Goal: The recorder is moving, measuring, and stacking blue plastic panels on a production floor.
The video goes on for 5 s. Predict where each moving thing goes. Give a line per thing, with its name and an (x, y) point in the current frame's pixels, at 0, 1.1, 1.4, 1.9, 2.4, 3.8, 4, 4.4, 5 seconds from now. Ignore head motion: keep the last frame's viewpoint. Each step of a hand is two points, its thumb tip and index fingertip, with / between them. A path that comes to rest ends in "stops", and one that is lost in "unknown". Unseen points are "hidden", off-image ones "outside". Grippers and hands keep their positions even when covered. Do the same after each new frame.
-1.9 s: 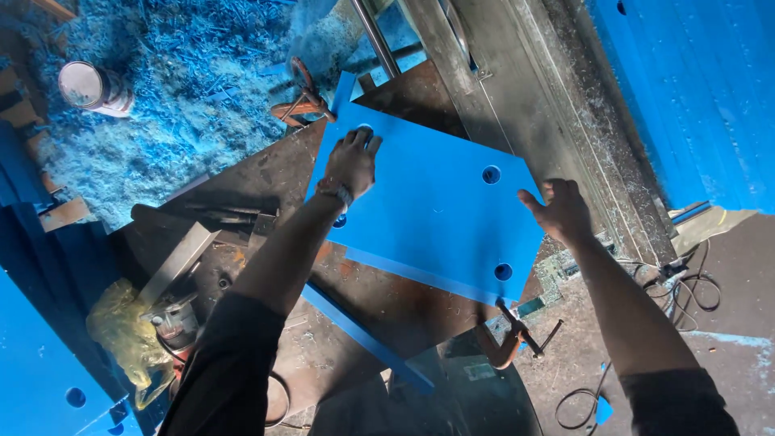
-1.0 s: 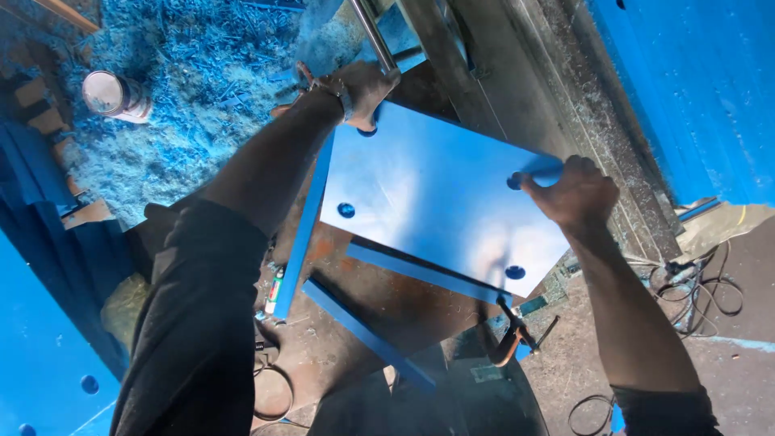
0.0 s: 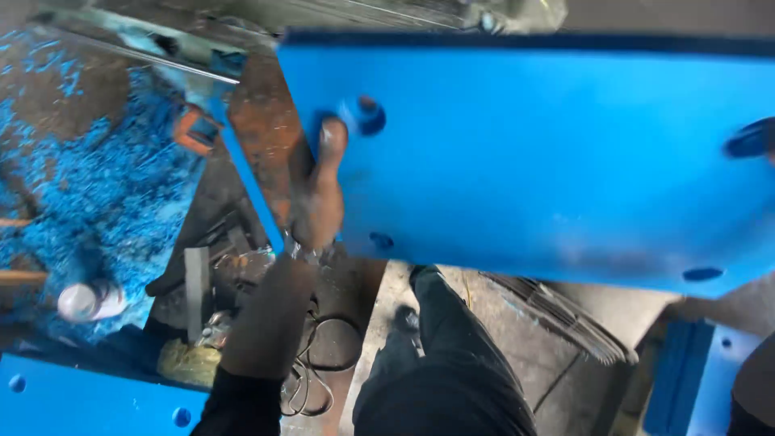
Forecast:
blue four-hole panel with cut corners: (539, 163) outside outside (719, 408) (730, 413) stops
left hand: (330, 139)/(342, 155) outside (771, 426)/(738, 404) outside/(774, 353) outside/(767, 400) (773, 241)/(747, 253) (752, 240)/(729, 250) (748, 228)/(739, 236) outside
right hand: (726, 198)/(718, 154) outside outside outside outside outside outside outside outside

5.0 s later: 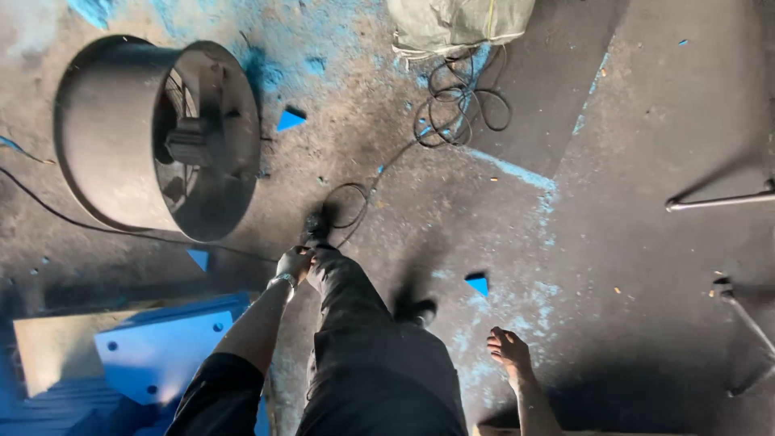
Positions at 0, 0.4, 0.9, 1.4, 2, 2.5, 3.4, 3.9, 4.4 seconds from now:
left hand: (314, 249)/(313, 252) (376, 299)/(373, 302) (373, 271)/(374, 273) (367, 339)/(370, 343) (278, 268)/(276, 269) (257, 247)/(253, 251) (232, 236)/(229, 237) (217, 243)/(216, 243) (212, 249)/(211, 250)
right hand: (495, 327)/(491, 330) (545, 339)/(540, 335) (527, 304)/(519, 306) (482, 196)/(487, 197) (336, 144)/(341, 153) (289, 137)/(290, 119) (253, 85)/(252, 91) (259, 89)/(260, 94) (272, 110)/(276, 118)

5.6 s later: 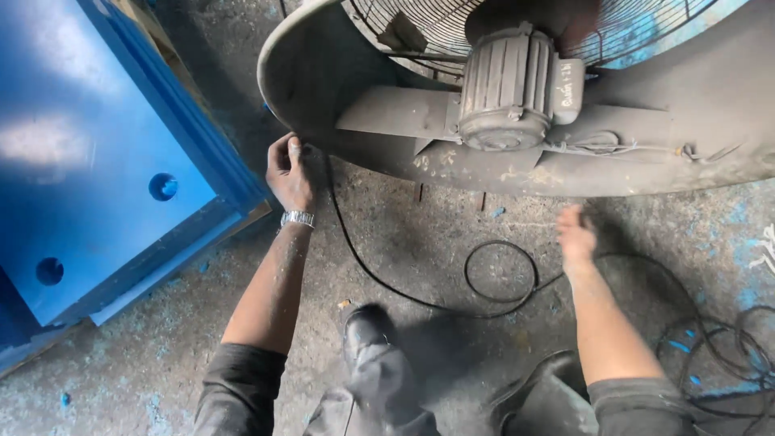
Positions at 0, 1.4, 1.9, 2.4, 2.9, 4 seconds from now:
left hand: (299, 141)/(298, 137) (294, 188)/(295, 178) (306, 153)/(311, 156) (299, 151)/(304, 154) (306, 145)/(305, 151) (295, 163)/(300, 164)
right hand: (567, 208)/(565, 214) (629, 237)/(614, 225) (649, 213)/(627, 205) (641, 235)/(616, 227) (644, 243)/(616, 239) (634, 214)/(607, 212)

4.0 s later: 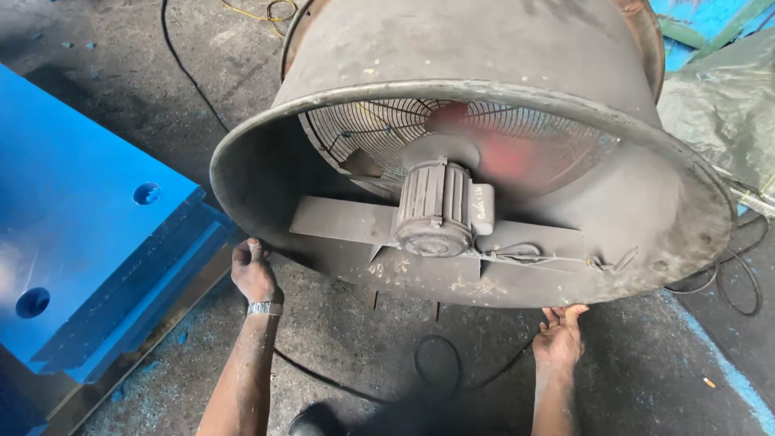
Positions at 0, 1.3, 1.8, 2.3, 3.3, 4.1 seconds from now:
left hand: (254, 242)/(259, 244) (258, 240)/(262, 247) (262, 243)/(266, 247) (255, 251)/(261, 256) (256, 250)/(262, 255) (248, 261)/(256, 262)
right hand: (586, 306)/(563, 306) (575, 307)/(553, 305) (577, 309)/(555, 311) (584, 315)/(563, 318) (587, 322)/(560, 319) (597, 338)/(562, 323)

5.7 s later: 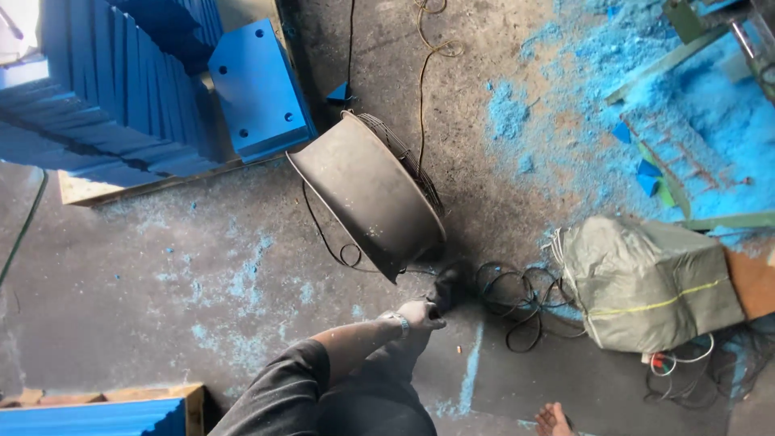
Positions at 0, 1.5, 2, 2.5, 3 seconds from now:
left hand: (441, 326)/(430, 319) outside/(477, 3) outside outside outside
right hand: (561, 399)/(545, 404) (547, 15)/(545, 27) outside outside outside

